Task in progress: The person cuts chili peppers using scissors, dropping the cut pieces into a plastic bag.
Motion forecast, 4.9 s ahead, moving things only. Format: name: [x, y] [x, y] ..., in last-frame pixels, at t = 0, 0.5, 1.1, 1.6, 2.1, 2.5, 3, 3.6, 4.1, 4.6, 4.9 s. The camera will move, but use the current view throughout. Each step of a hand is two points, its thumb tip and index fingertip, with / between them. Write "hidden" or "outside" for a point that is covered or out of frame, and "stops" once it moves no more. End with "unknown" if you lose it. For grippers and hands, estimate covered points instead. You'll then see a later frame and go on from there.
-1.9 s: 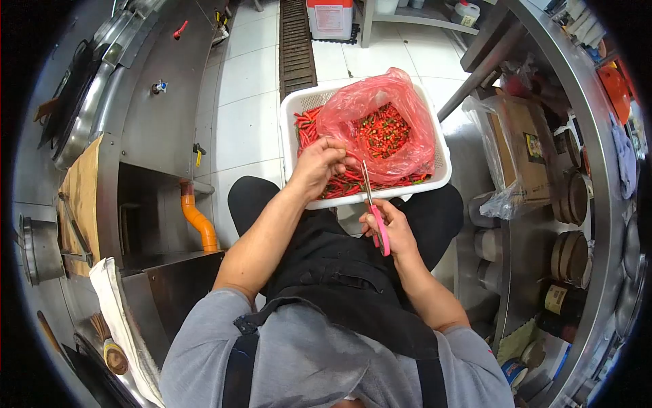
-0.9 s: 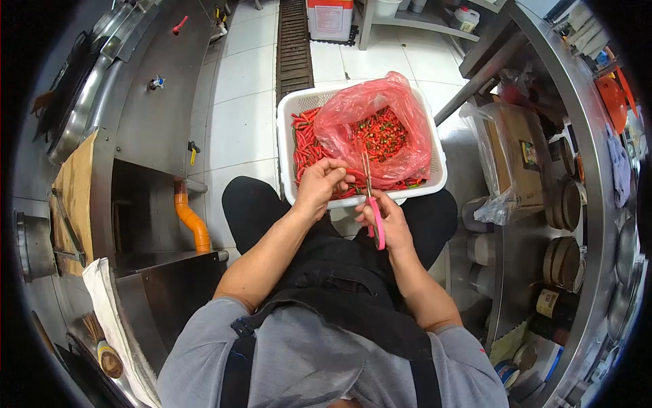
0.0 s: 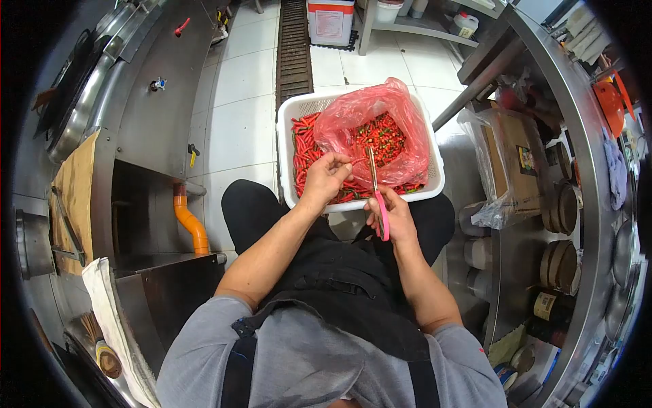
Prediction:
pink-handled scissors: [377, 192] [378, 193] [381, 197] [384, 188] [429, 206] stops
red chili pepper: [357, 162] [359, 162] [365, 163] [372, 156] hidden hidden hidden hidden hidden hidden hidden
left hand: [351, 166]/[349, 162] [354, 166]/[353, 162] [362, 167]/[360, 164] [370, 159]/[368, 155] [333, 155]/[334, 144] [316, 175]/[320, 167] [310, 184]/[311, 180] [310, 166]/[314, 161] [313, 165]/[313, 154] [311, 169]/[316, 165] [314, 171]/[315, 165]
right hand: [368, 199]/[371, 189] [370, 202]/[372, 192] [373, 205]/[377, 193] [376, 192]/[378, 187] [419, 213]/[429, 200] [415, 211]/[428, 203] [417, 216]/[430, 207] stops

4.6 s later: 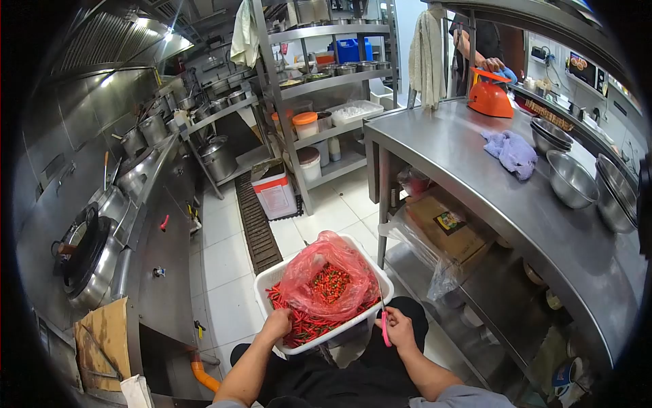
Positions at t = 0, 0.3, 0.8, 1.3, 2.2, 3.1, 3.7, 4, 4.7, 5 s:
pink-handled scissors: [383, 312] [383, 311] [382, 312] [383, 311] [377, 314] [376, 316] [389, 299] [380, 291] stops
right hand: [375, 322]/[385, 310] [375, 323]/[386, 310] [374, 323]/[385, 311] [374, 322]/[385, 310] [370, 324]/[379, 312] [371, 327]/[379, 314] [383, 309]/[388, 294] [375, 296]/[380, 285] stops

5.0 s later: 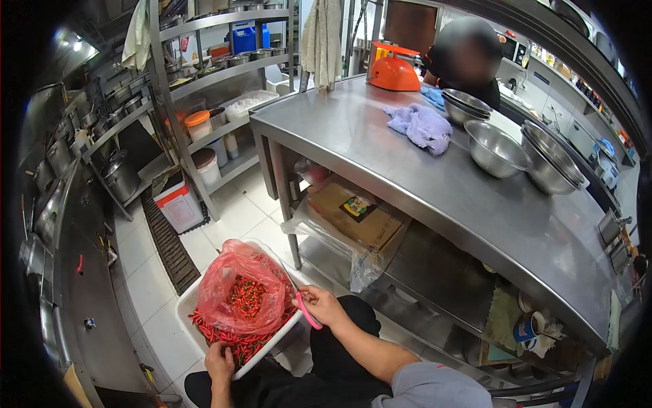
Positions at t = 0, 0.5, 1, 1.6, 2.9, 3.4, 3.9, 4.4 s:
pink-handled scissors: [298, 296] [299, 294] [299, 296] [295, 297] [321, 310] [325, 322] [313, 321] [316, 320]
red chili pepper: hidden hidden hidden hidden hidden [226, 318] [226, 308] [233, 303]
left hand: [227, 349]/[225, 345] [227, 349]/[225, 345] [226, 350]/[224, 346] [228, 347]/[225, 348] [222, 339]/[217, 334] [226, 324]/[226, 320] [223, 309]/[222, 307] [229, 304]/[229, 300]
right hand: [293, 302]/[298, 289] [295, 303]/[299, 290] [294, 303]/[298, 290] [290, 305]/[295, 293] [320, 317]/[324, 305] [323, 329]/[326, 315] [310, 327]/[315, 312] [317, 327]/[317, 312]

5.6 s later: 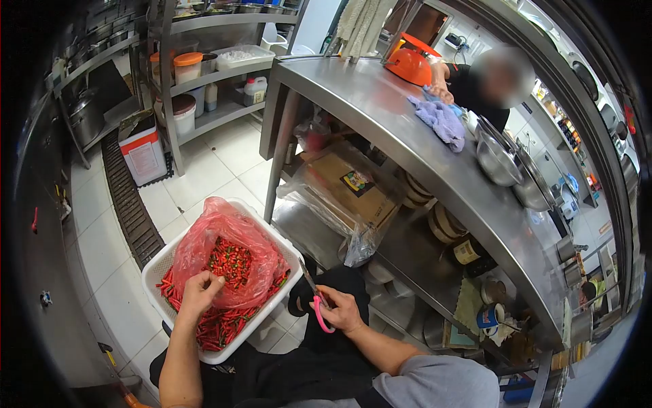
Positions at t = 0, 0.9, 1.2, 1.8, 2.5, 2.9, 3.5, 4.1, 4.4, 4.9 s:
pink-handled scissors: [317, 296] [285, 296] [280, 297] [336, 276] [333, 276] [332, 276] [331, 277] [328, 278] [271, 302] [262, 314]
red chili pepper: [224, 278] [219, 272] [220, 274] [222, 280] [223, 281] [222, 283] [223, 277] [220, 277] [212, 265] [208, 272]
left hand: [221, 280]/[219, 288] [216, 273]/[217, 284] [218, 275]/[218, 281] [220, 284]/[219, 279] [221, 284]/[219, 281] [221, 286]/[219, 282] [221, 280]/[222, 280] [217, 283]/[216, 276] [208, 267]/[212, 271] [207, 276]/[208, 272]
right hand: [313, 305]/[318, 288] [278, 305]/[280, 282] [275, 309]/[274, 290] [328, 279]/[332, 272] [325, 280]/[329, 271] [325, 281]/[330, 270] [323, 280]/[329, 271] [321, 282]/[321, 274] [263, 312]/[260, 293] [254, 326]/[253, 307]

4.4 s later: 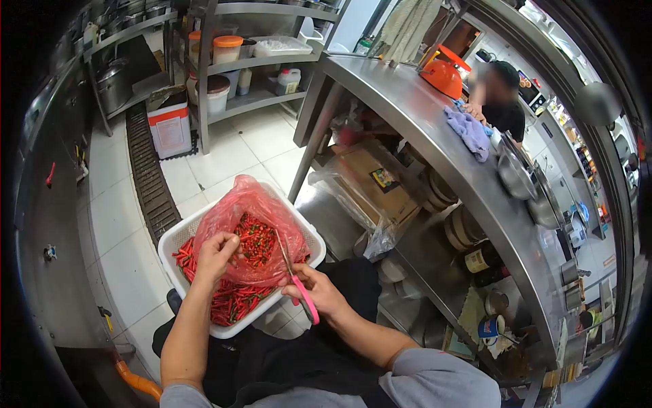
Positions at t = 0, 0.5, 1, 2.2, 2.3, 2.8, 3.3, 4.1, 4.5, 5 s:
pink-handled scissors: [295, 279] [283, 291] [274, 270] [272, 276] [271, 274] [278, 278] [272, 278] [340, 262] [332, 263] [331, 264]
red chili pepper: [240, 238] [236, 243] [252, 257] [256, 256] [256, 257] [252, 257] [253, 260] hidden hidden hidden
left hand: [236, 238]/[239, 243] [234, 247]/[235, 243] [250, 259]/[249, 257] [253, 259]/[250, 254] [254, 260]/[250, 255] [249, 261]/[245, 257] [253, 262]/[248, 259] [246, 287]/[246, 284] [244, 263]/[241, 239] [260, 297]/[265, 281]
right hand: [287, 287]/[285, 270] [274, 302]/[274, 284] [265, 276]/[268, 267] [266, 282]/[266, 275] [266, 281]/[266, 273] [271, 284]/[273, 279] [266, 285]/[268, 278] [330, 268]/[331, 259] [324, 272]/[327, 260] [323, 273]/[326, 260]

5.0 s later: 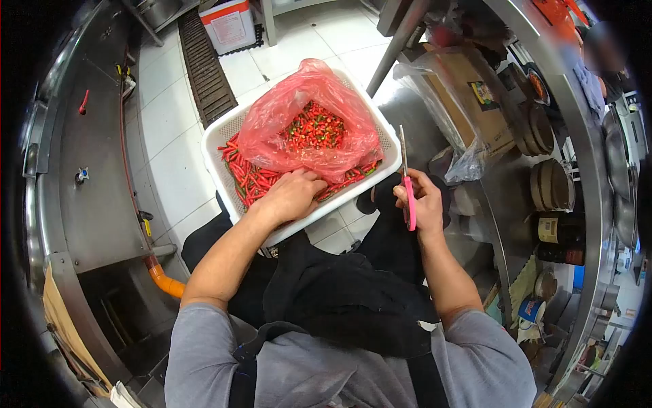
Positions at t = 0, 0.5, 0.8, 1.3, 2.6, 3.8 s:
pink-handled scissors: [406, 180] [407, 182] [405, 180] [403, 179] [338, 194] [328, 175]
red chili pepper: hidden hidden hidden hidden [298, 139] [303, 154]
left hand: [313, 204]/[323, 185] [290, 197]/[292, 191] [285, 194]/[286, 192] [284, 195]/[282, 192] [288, 139]/[286, 141] [300, 160]/[296, 159]
right hand: [396, 188]/[401, 172] [395, 191]/[403, 174] [393, 190]/[401, 175] [391, 190]/[401, 174] [330, 210]/[334, 190] [317, 184]/[324, 174]

